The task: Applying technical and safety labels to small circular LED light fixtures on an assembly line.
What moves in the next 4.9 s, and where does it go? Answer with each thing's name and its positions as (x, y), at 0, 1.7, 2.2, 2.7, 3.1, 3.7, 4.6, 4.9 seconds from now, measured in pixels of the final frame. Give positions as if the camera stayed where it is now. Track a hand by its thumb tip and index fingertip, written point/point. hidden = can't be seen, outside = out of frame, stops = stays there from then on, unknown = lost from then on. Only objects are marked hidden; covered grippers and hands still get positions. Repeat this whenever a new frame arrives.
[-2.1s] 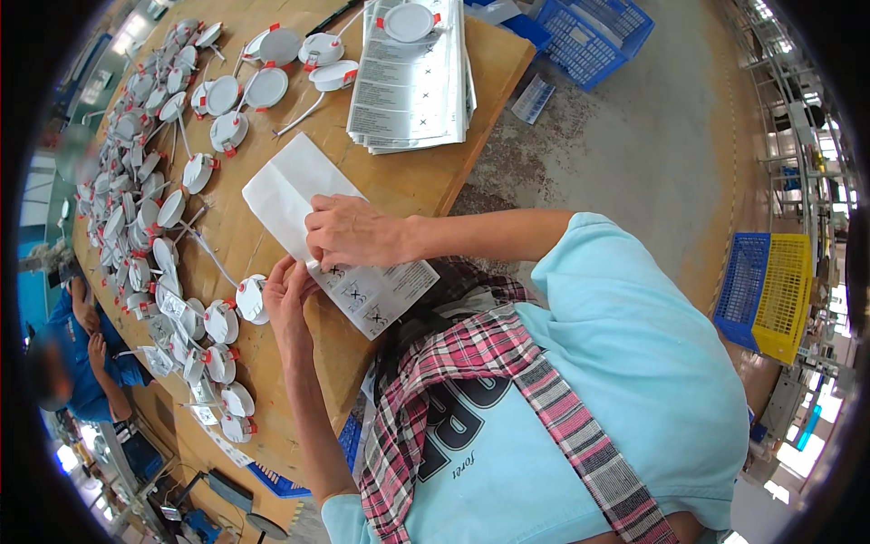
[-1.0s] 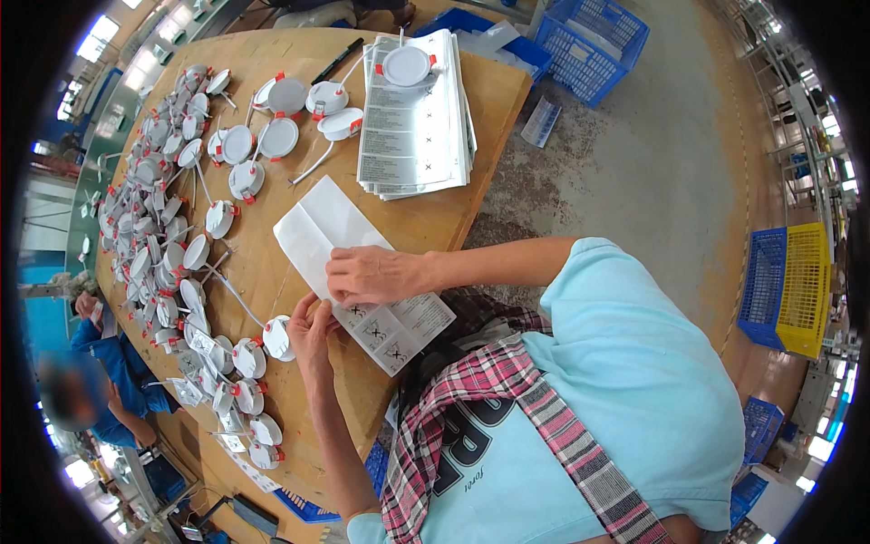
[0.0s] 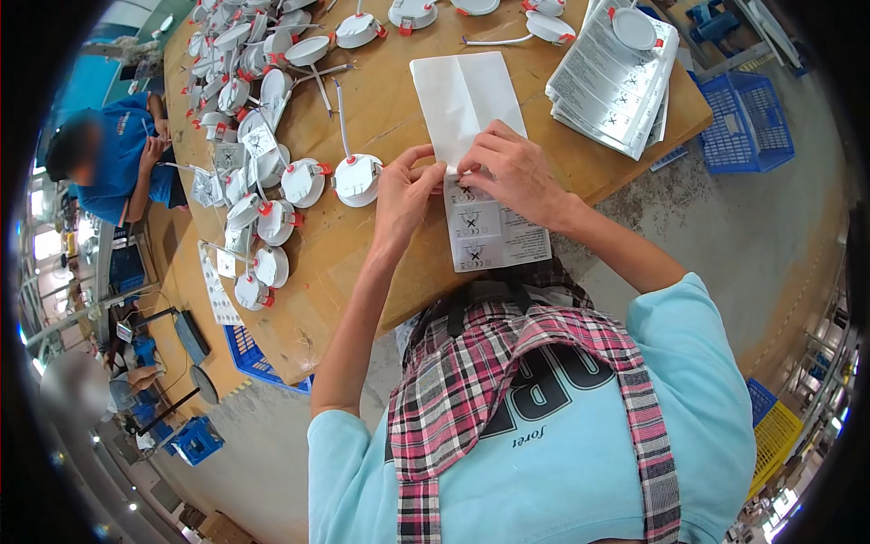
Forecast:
silver printed adhesive label: (476, 192) (543, 120) (458, 128) (411, 148) (377, 150) (372, 144) (372, 147) (375, 136)
round white LED light with red clips and wire: (359, 180) (359, 180) (359, 180) (390, 207) stops
white label backing sheet: (480, 163) (507, 161) stops
left hand: (444, 164)/(442, 150) (467, 161)/(435, 127) (422, 158)/(381, 137) (406, 200)/(341, 179) (351, 153)/(357, 157) (347, 145)/(349, 144) (346, 145)/(353, 142) (344, 157)/(346, 149)
right hand: (470, 180)/(473, 170) (540, 84)/(543, 84) (479, 133)/(482, 126) (426, 136)/(434, 137) (386, 142)/(396, 136) (383, 133)/(395, 127) (377, 123)/(388, 113) (364, 138)/(381, 132)

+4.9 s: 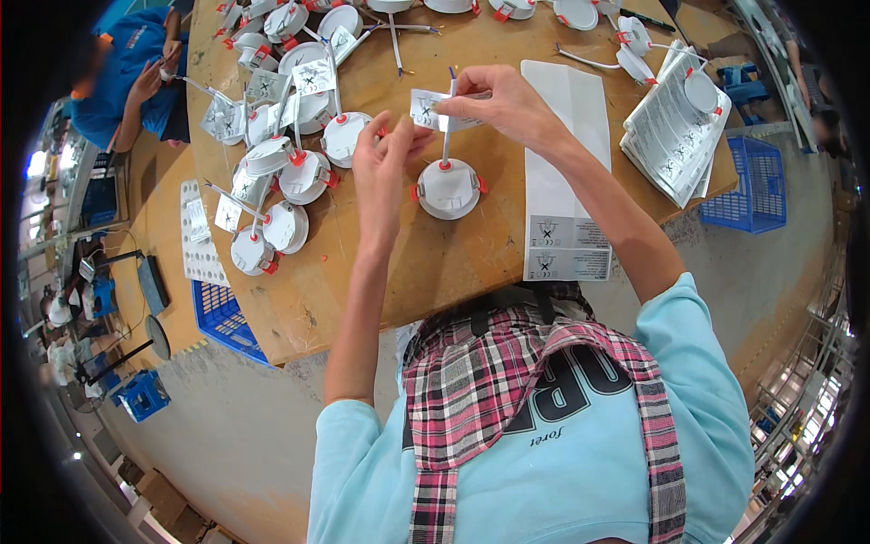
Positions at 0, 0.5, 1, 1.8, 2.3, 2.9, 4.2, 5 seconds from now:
silver printed adhesive label: (447, 112) (459, 114) (448, 115) (451, 137) (455, 124) (459, 111) stops
round white LED light with red clips and wire: (447, 189) (457, 188) (463, 191) (455, 196) (455, 192) (458, 185) (462, 188) (466, 189)
left hand: (410, 125)/(403, 117) (472, 191)/(422, 147) (480, 193)/(417, 148) (458, 113)/(466, 86) (446, 118)/(457, 113) (438, 116)/(454, 110) (443, 114)/(453, 100) (443, 114)/(455, 102)
right hand: (439, 111)/(450, 109) (450, 101)/(464, 104) (492, 59)/(499, 61) (471, 117)/(470, 115) (477, 115)/(480, 116) (482, 96)/(482, 95) stops

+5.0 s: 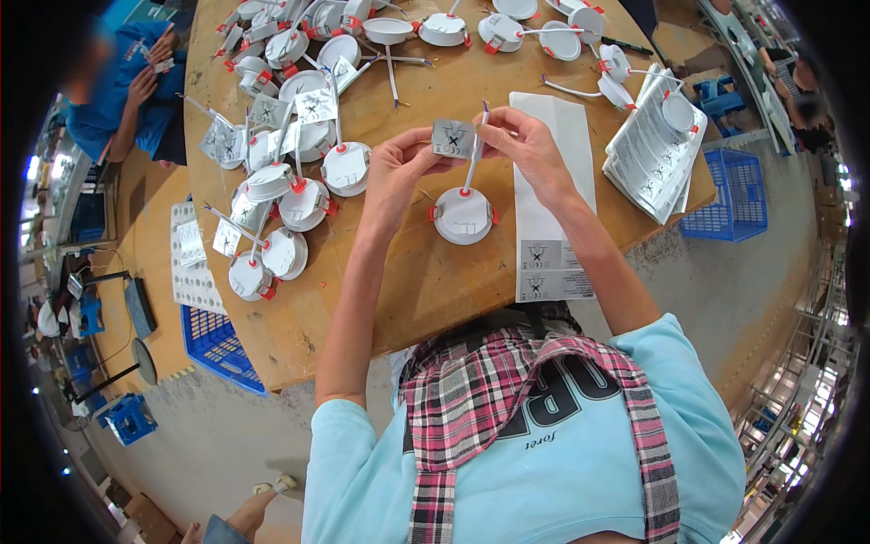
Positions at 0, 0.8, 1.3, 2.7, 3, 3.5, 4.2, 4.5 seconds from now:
silver printed adhesive label: (454, 139) (465, 148) (474, 151) (462, 148) (447, 145) (443, 139) stops
round white LED light with red clips and wire: (462, 215) (451, 220) stops
left hand: (439, 144)/(449, 133) (445, 146)/(449, 139) (431, 145)/(436, 142) (432, 144)/(438, 143) (430, 144)/(437, 141) (426, 142)/(434, 136) stops
right hand: (481, 128)/(477, 129) (482, 152)/(497, 159) (533, 155)/(522, 167) (476, 142)/(456, 123) (468, 136)/(466, 132) (464, 125)/(468, 127) stops

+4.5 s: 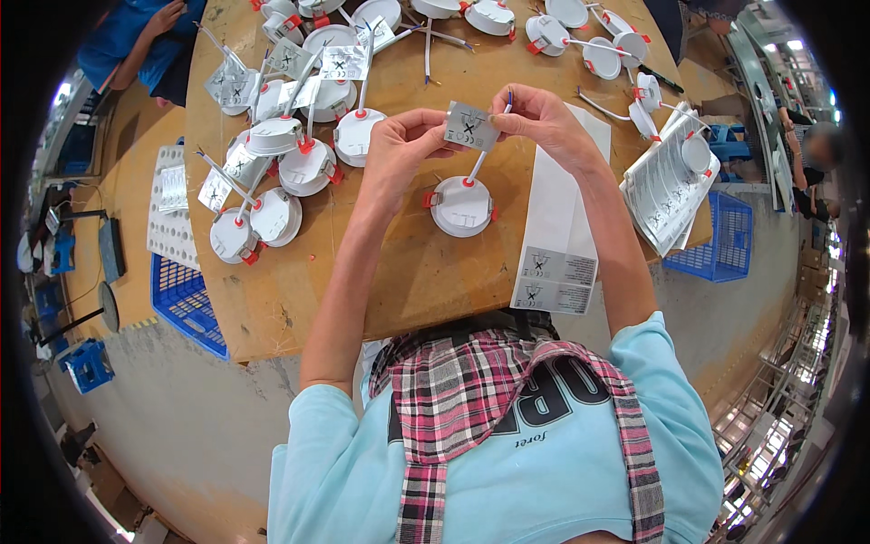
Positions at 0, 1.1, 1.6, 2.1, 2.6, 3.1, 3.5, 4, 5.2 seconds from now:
silver printed adhesive label: (472, 126) (476, 111) (494, 128) (467, 117) (483, 125) (462, 115) (458, 114) stops
round white LED light with red clips and wire: (461, 207) (463, 194) (463, 194) (463, 194) (463, 194) (461, 186) stops
left hand: (450, 125)/(458, 123) (465, 129)/(464, 118) (443, 117)/(446, 116) (440, 119)/(441, 116) (440, 119)/(441, 117) (443, 116)/(444, 113) (439, 114)/(444, 112) (439, 115)/(445, 110) (435, 118)/(437, 111)
right hand: (496, 119)/(498, 120) (470, 131)/(490, 137) (544, 148)/(540, 163) (530, 94)/(508, 82) (497, 123)/(462, 95) (486, 104)/(484, 104) (478, 96)/(477, 101) stops

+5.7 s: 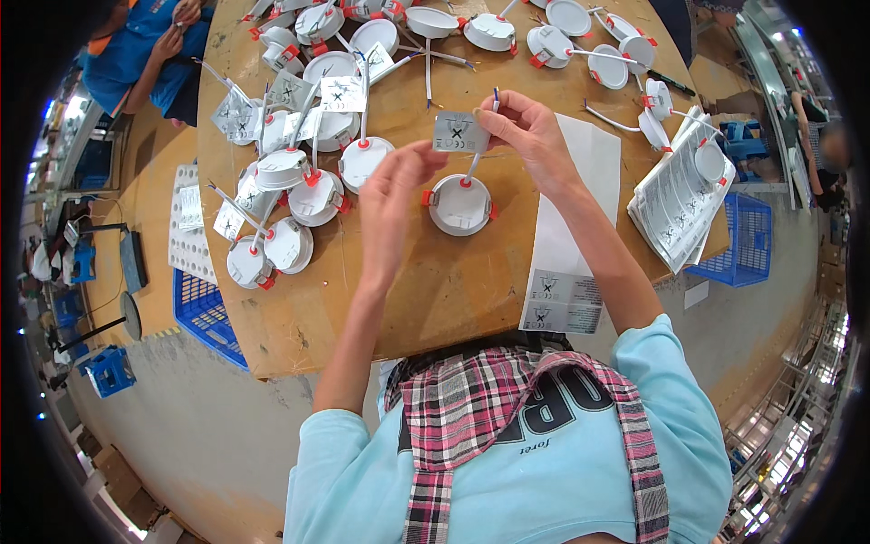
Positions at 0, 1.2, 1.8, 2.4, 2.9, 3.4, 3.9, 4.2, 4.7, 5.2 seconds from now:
silver printed adhesive label: (461, 133) (461, 144) (486, 162) (493, 153) (496, 156) (466, 166) (488, 194) (464, 216) (457, 196) (425, 200)
round white LED light with red clips and wire: (459, 204) (466, 219) (481, 224) (481, 224) (481, 224) (456, 247) (485, 256) (484, 287) (479, 279) (459, 325)
left hand: (426, 164)/(437, 148) (435, 139)/(448, 147) (468, 156)/(470, 160) (441, 144)/(446, 149) (445, 142)/(455, 148) (408, 146)/(450, 148) (476, 234)/(467, 206) (456, 229)/(462, 213) (472, 250)/(466, 247) (449, 276)/(452, 282)
right hand: (482, 113)/(480, 118) (489, 121)/(473, 111) (495, 158)/(507, 166) (561, 129)/(538, 134) (505, 150)/(476, 126) (496, 163)/(477, 148) (509, 171)/(483, 167) (527, 136)/(482, 156) (563, 119)/(532, 127) (497, 205)/(469, 181)

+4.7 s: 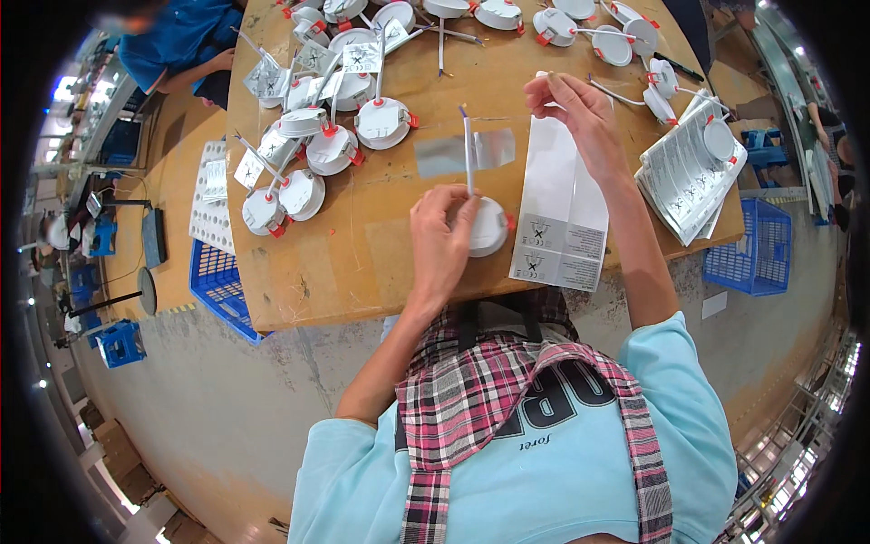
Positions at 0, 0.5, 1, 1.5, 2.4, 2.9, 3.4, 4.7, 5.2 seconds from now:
silver printed adhesive label: (465, 152) (429, 137) (517, 190) (550, 168) (465, 139) (458, 136) (459, 138) (489, 114) (488, 121)
round white LED light with red clips and wire: (481, 226) (453, 252) (458, 212) (489, 208) (489, 208) (489, 208) (489, 208) (472, 184) (473, 193)
left hand: (478, 204)/(473, 203) (448, 209)/(452, 220) (449, 173)/(447, 176) (456, 174)/(451, 158) (449, 138)/(446, 140) (441, 136)/(438, 135) (442, 135)/(439, 135) (470, 188)/(471, 156) (452, 140)/(463, 126)
right hand: (562, 79)/(534, 89) (494, 140)/(471, 126) (527, 184)/(545, 191) (558, 164)/(562, 169) (490, 127)/(489, 120) (480, 123)/(478, 117) (482, 120)/(480, 115) (503, 104)/(506, 108) (499, 122)/(505, 116)

